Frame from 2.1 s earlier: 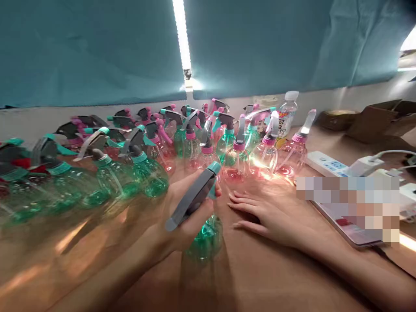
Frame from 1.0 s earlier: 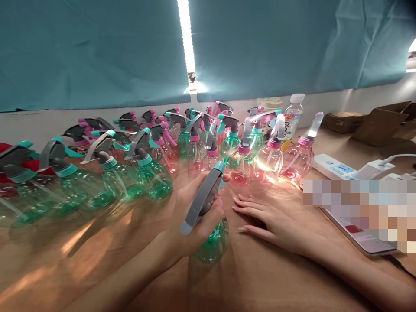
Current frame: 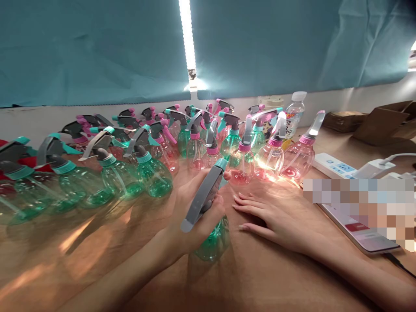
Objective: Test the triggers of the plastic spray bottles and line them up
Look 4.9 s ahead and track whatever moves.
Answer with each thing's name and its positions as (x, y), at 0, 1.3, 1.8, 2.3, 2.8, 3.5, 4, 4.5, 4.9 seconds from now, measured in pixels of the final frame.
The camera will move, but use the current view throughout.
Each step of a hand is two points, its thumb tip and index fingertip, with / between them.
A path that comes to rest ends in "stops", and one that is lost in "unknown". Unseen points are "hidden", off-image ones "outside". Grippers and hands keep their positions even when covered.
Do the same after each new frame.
left hand: (219, 198)/(226, 176) (219, 198)/(226, 190) (221, 196)/(230, 184) (221, 197)/(230, 189) (221, 197)/(229, 189) (219, 196)/(230, 182) (216, 198)/(225, 195) (216, 200)/(225, 195) (220, 199)/(231, 182)

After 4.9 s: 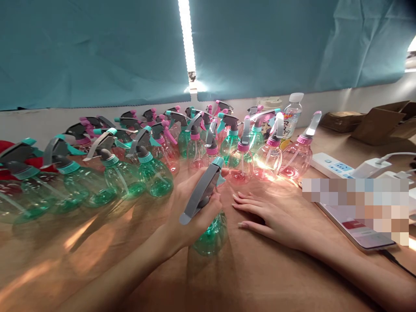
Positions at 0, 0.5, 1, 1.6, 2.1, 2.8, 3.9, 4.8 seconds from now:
left hand: (219, 197)/(229, 180) (219, 195)/(228, 175) (224, 198)/(230, 167) (231, 208)/(232, 188) (228, 204)/(233, 181) (229, 203)/(233, 183) (232, 201)/(233, 191) (233, 200)/(236, 174)

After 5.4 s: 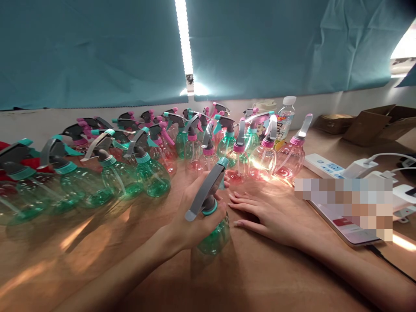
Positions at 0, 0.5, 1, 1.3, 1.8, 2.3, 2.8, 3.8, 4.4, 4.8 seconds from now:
green spray bottle with grey and teal trigger: (210, 213) (210, 212) (212, 210) (213, 211) (212, 214) (212, 214) (174, 180) (178, 161) stops
pink spray bottle with grey and pink trigger: (209, 154) (209, 154) (209, 154) (209, 154) (209, 154) (209, 154) (207, 162) (205, 179) (202, 230) (205, 212)
left hand: (222, 201)/(223, 195) (225, 200)/(226, 186) (231, 198)/(228, 185) (228, 198)/(227, 191) (224, 211)/(220, 177) (219, 222)/(213, 201) (180, 181)/(172, 166) (184, 196)/(175, 172) (220, 205)/(220, 194) (211, 194)/(221, 177)
right hand: (237, 225)/(228, 205) (237, 226)/(227, 205) (237, 227)/(226, 205) (238, 226)/(225, 207) (237, 209)/(231, 205) (215, 174)/(220, 159) (201, 161)/(211, 150) (199, 179)/(208, 171) (207, 261)/(210, 216) (234, 221)/(227, 204)

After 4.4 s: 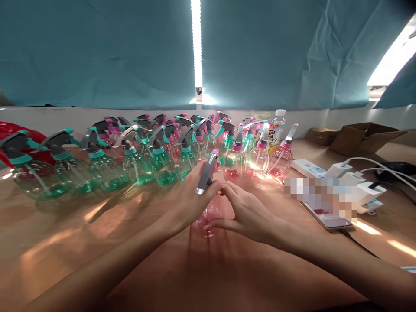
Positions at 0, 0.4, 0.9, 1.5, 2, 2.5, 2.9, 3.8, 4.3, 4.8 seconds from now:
pink spray bottle with grey and pink trigger: (207, 198) (209, 187) stops
left hand: (221, 180)/(221, 174) (214, 176)/(222, 163) (212, 174)/(217, 172) (213, 175)/(219, 170) (216, 171)/(215, 174) (215, 172)/(211, 175) (212, 175)/(212, 175) (212, 176)/(216, 173) (218, 177)/(223, 166) (216, 180)/(223, 165)
right hand: (209, 222)/(212, 193) (230, 205)/(225, 193) (230, 209)/(223, 193) (230, 209)/(224, 192) (232, 206)/(224, 193) (232, 205)/(224, 193) stops

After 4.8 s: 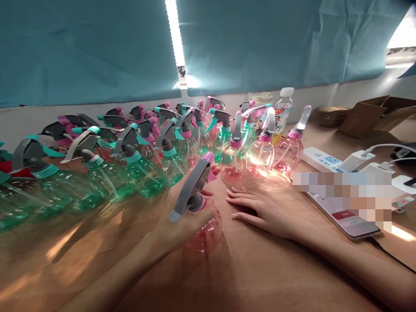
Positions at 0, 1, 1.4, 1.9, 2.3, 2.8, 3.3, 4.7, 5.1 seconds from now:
left hand: (211, 199)/(219, 175) (210, 202)/(220, 176) (208, 199)/(217, 173) (208, 198)/(216, 184) (208, 201)/(217, 175) (208, 201)/(218, 177) (208, 200)/(219, 164) (210, 201)/(217, 182) (210, 200)/(219, 165)

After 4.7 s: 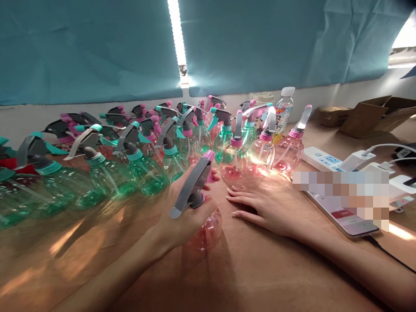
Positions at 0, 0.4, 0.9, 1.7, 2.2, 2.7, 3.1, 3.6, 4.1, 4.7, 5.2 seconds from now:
pink spray bottle with grey and pink trigger: (199, 208) (200, 207) (200, 207) (200, 207) (201, 207) (200, 207) (200, 208) (200, 206) (200, 206) (207, 205) (203, 199)
left hand: (210, 198)/(218, 180) (211, 197)/(220, 163) (211, 198)/(221, 170) (212, 196)/(223, 188) (212, 195)/(221, 170) (210, 198)/(219, 188) (208, 200)/(218, 182) (211, 196)/(220, 175) (211, 197)/(219, 165) (223, 187)/(217, 165) (195, 212)/(183, 178)

